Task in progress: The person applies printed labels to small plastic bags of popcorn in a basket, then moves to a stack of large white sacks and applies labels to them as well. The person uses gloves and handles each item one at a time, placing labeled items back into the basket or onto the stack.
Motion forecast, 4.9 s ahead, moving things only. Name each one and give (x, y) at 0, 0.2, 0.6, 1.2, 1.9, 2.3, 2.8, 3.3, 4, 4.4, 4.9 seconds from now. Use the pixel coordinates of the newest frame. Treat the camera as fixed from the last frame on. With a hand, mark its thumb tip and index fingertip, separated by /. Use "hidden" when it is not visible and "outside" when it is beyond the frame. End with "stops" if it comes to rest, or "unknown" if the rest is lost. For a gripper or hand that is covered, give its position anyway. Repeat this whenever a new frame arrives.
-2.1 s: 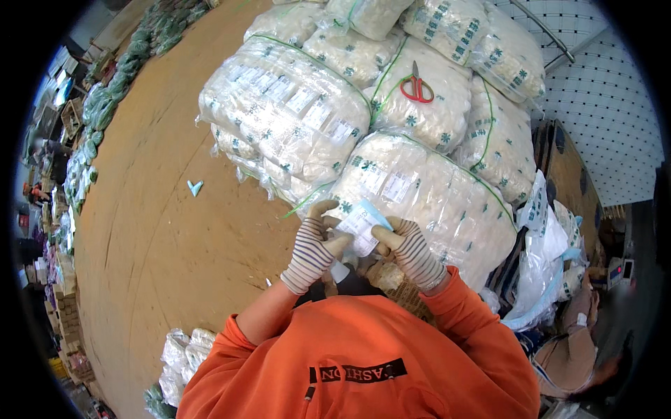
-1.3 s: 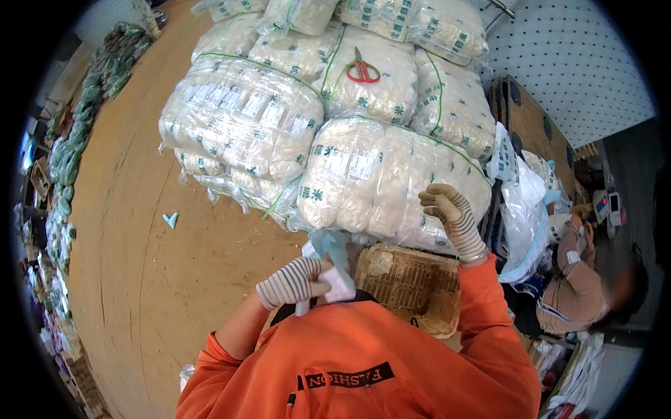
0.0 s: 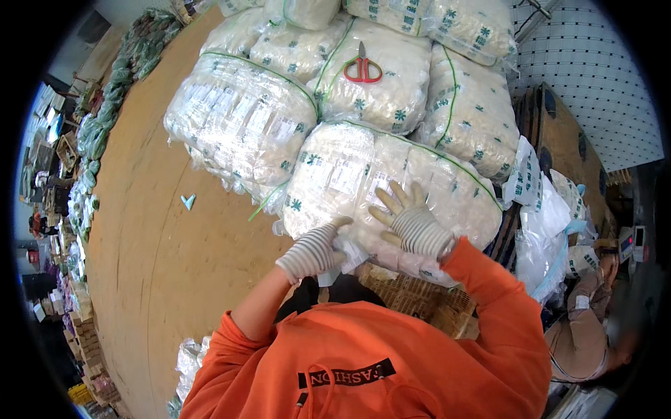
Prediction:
label strip with blue backing: (344, 258) (330, 260) (326, 278) (355, 284) (371, 275) (364, 272) (346, 287) (368, 300) (393, 284) (374, 253) (325, 289)
white printed label: hidden (333, 239) (338, 254) (410, 233) (407, 199) stops
white printed label: hidden hidden hidden hidden hidden (380, 247) (364, 267) (465, 249) (433, 208) stops
left hand: (340, 255)/(345, 222) (339, 246)/(331, 210) (335, 269)/(342, 249) (357, 286)/(372, 263) (373, 272)/(387, 244) (370, 256)/(364, 213) (352, 277)/(358, 272) (360, 299)/(382, 275) (394, 279)/(408, 250) (373, 240)/(377, 212) (328, 281)/(341, 257)
right hand: (385, 232)/(379, 207) (372, 249)/(368, 239) (364, 250)/(365, 248) (435, 225)/(410, 211) (411, 218)/(400, 198) (393, 262)/(388, 260) (388, 263)/(397, 255) (475, 243)/(448, 227) (435, 224)/(429, 203) (410, 267)/(414, 247) (349, 273)/(349, 257)

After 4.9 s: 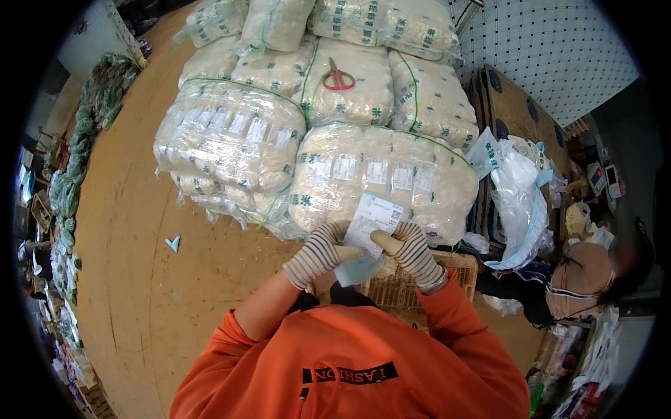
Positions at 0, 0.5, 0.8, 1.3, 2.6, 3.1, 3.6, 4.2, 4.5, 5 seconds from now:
label strip with blue backing: (359, 260) (347, 272) (384, 270) (410, 255) (409, 260) (419, 274) (438, 250) (437, 253) (437, 250) (445, 253)
white printed label: (372, 224) (381, 273) (493, 210) (440, 181) (438, 186) stops
white printed label: hidden hidden hidden hidden (416, 242) (473, 255) (453, 197) (443, 200) stops
left hand: (360, 249)/(364, 229) (364, 278)/(370, 272) (385, 273)/(398, 244) (415, 252)/(411, 227) (414, 259)/(416, 249) (403, 290)/(408, 284) (431, 248)/(435, 214) (440, 251)/(437, 226) (433, 248)/(436, 223) (444, 262)/(444, 243)
right hand: (377, 236)/(372, 226) (390, 268)/(390, 257) (489, 210)/(472, 203) (437, 196)/(437, 171) (439, 243)/(434, 245) (482, 251)/(472, 246) (457, 208)/(452, 187) (455, 203)/(450, 190) (447, 240)/(447, 216) (464, 251)/(455, 241)

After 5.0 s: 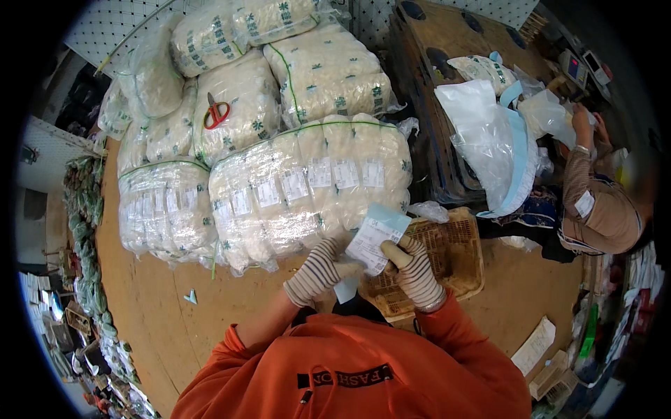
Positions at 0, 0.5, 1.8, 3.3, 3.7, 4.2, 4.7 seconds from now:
red-handled scissors: (215, 111) (215, 111) (215, 111) (414, 208) (397, 214) (395, 215) (397, 200)
label strip with blue backing: (362, 257) (351, 280) (371, 257) (309, 261) (319, 252) (325, 247) (322, 243)
white printed label: (372, 244) (360, 273) (422, 189) (317, 218) (329, 200) (316, 197) (305, 197)
left hand: (362, 269)/(363, 242) (354, 280)/(360, 271) (391, 237)/(388, 213) (334, 240)/(350, 206) (348, 224)/(356, 195) (338, 222)/(346, 201) (330, 222)/(339, 202)
right hand: (384, 248)/(374, 236) (372, 265)/(369, 255) (433, 197)/(433, 177) (434, 225)/(396, 203) (418, 217)/(380, 212) (400, 214)/(376, 211) (411, 199)/(386, 200)

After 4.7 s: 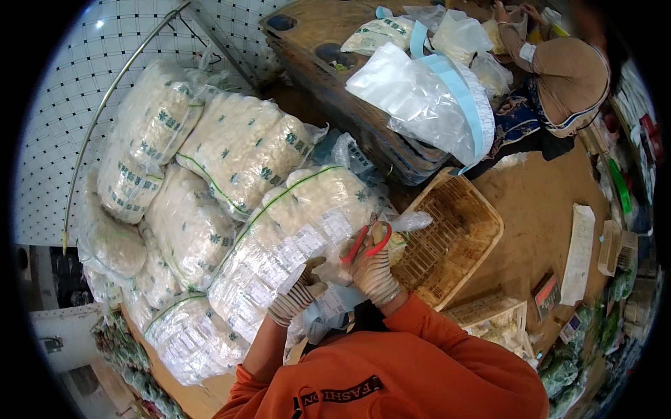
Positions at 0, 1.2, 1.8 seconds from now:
red-handled scissors: (369, 237) (354, 186) (361, 152)
label strip with blue backing: (330, 307) (377, 287) (389, 287)
white printed label: (291, 279) (361, 253) (377, 264)
left hand: (325, 287)/(323, 261) (380, 263)/(375, 249) (391, 270)/(389, 255)
right hand: (382, 223)/(361, 237) (360, 199)/(359, 182) (361, 168)/(361, 154)

